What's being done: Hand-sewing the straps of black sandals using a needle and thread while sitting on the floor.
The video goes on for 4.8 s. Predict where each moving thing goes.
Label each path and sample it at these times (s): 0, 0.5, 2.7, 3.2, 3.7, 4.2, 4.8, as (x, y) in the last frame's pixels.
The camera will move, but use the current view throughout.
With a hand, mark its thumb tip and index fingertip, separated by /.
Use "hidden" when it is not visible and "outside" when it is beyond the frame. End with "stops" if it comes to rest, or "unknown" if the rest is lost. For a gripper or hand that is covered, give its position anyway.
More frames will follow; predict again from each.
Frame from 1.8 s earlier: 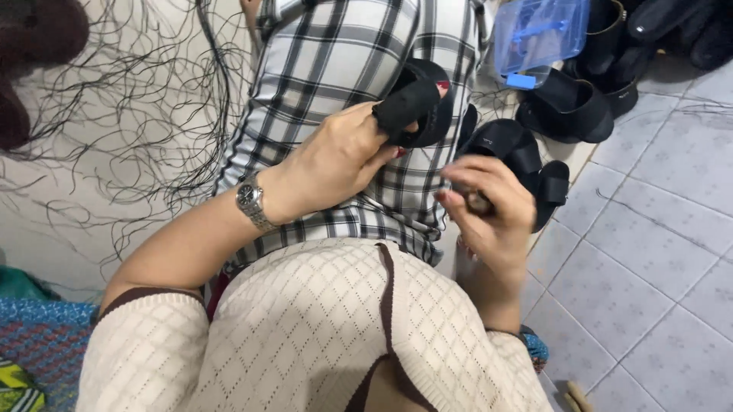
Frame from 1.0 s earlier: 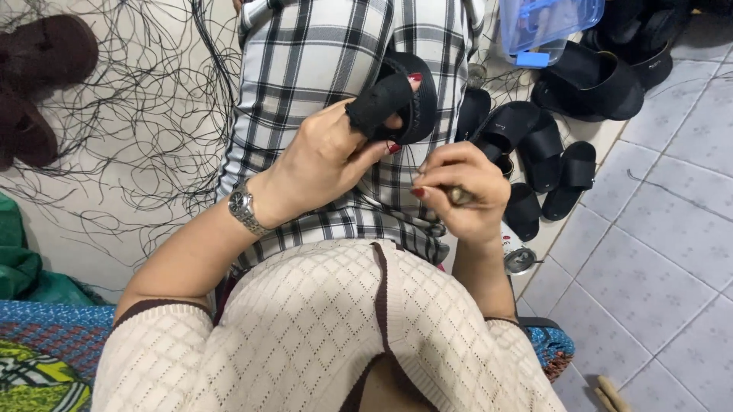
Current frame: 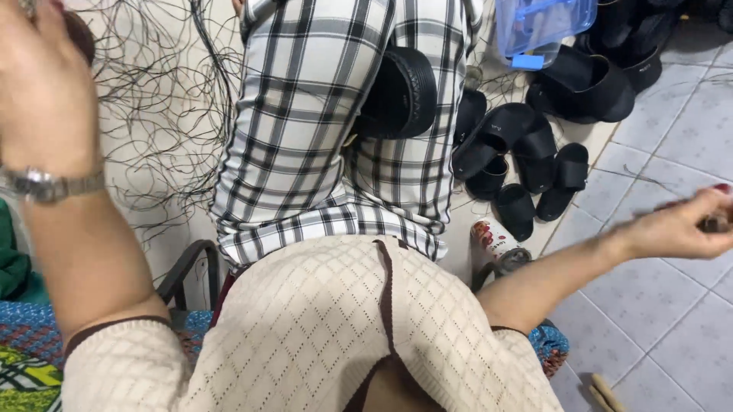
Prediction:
wooden-handled sewing awl: (712, 222) (439, 181) (467, 185) (460, 158) (447, 145) (438, 153) (453, 166)
black sewing thread: (647, 183) (407, 152) hidden hidden hidden hidden (387, 203)
left hand: (61, 7)/outside (380, 133)/(351, 146) (104, 49)/(70, 52) (381, 136)/(347, 99) (381, 108)/(396, 66) (367, 140)/(353, 129) (373, 154)/(388, 131)
right hand: (717, 192)/(726, 200) (409, 164)/(413, 168) (457, 196)/(437, 165) (448, 153)/(423, 127) (441, 157)/(419, 124) (428, 147)/(432, 131) (455, 192)/(430, 149)

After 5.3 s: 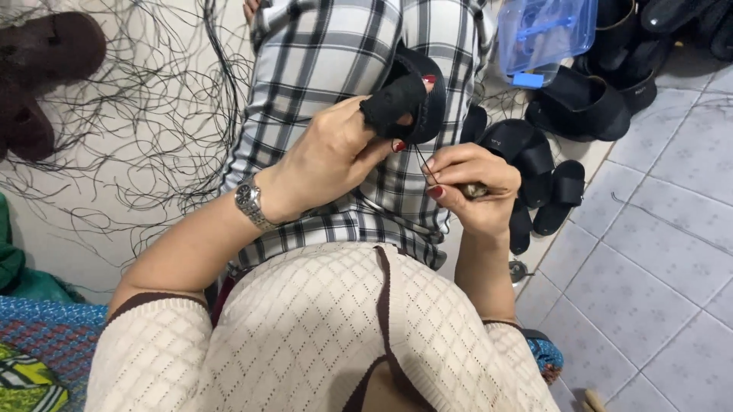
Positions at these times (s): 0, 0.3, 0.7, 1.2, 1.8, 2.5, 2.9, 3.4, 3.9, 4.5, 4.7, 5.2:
black sandal: (419, 97) (423, 93) (417, 91) (417, 91) (417, 91) (417, 91) (420, 101) (428, 97) (413, 75) (419, 103) (415, 118) (420, 109)
wooden-handled sewing awl: (471, 190) (471, 183) (405, 177) (555, 182) (464, 158) (474, 190) (471, 167) (467, 164) (454, 143) (440, 162) (477, 211) (469, 194)
black sewing thread: (424, 167) (424, 164) (395, 153) (453, 133) (420, 131) hidden hidden hidden hidden (414, 147) (424, 174) (424, 178)
left hand: (402, 139)/(387, 138) (405, 135)/(393, 128) (370, 164)/(367, 160) (329, 116)/(317, 119) (406, 110)/(372, 127) (105, 17)/(74, 24) (398, 161)/(403, 83) (410, 126)/(406, 95) (404, 117)/(403, 65) (388, 160)/(378, 163) (388, 172)/(398, 161) (397, 157)/(404, 140)
right hand: (427, 189)/(435, 181) (437, 187)/(441, 192) (406, 160)/(400, 148) (542, 157)/(566, 131) (432, 134)/(432, 145) (476, 189)/(464, 151) (459, 170)/(436, 140) (462, 174)/(439, 130) (438, 143)/(438, 117) (442, 171)/(439, 156) (479, 228)/(448, 176) (434, 200)/(441, 194)

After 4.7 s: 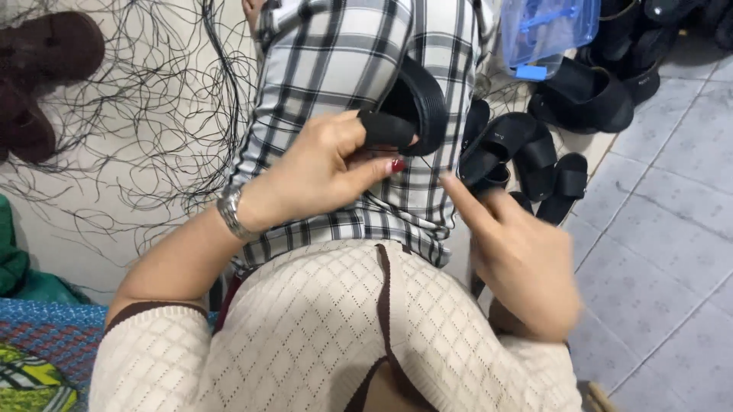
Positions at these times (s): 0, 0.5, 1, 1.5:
wooden-handled sewing awl: (479, 200) (471, 184) (460, 189) (686, 216)
black sewing thread: (426, 164) (426, 167) (399, 190) (656, 188)
left hand: (390, 161)/(401, 150) (398, 146)/(406, 128) (384, 139)/(362, 147) outside
right hand: (480, 218)/(450, 165) (435, 190)/(443, 183) (436, 192)/(421, 174) (687, 182)/(677, 186)

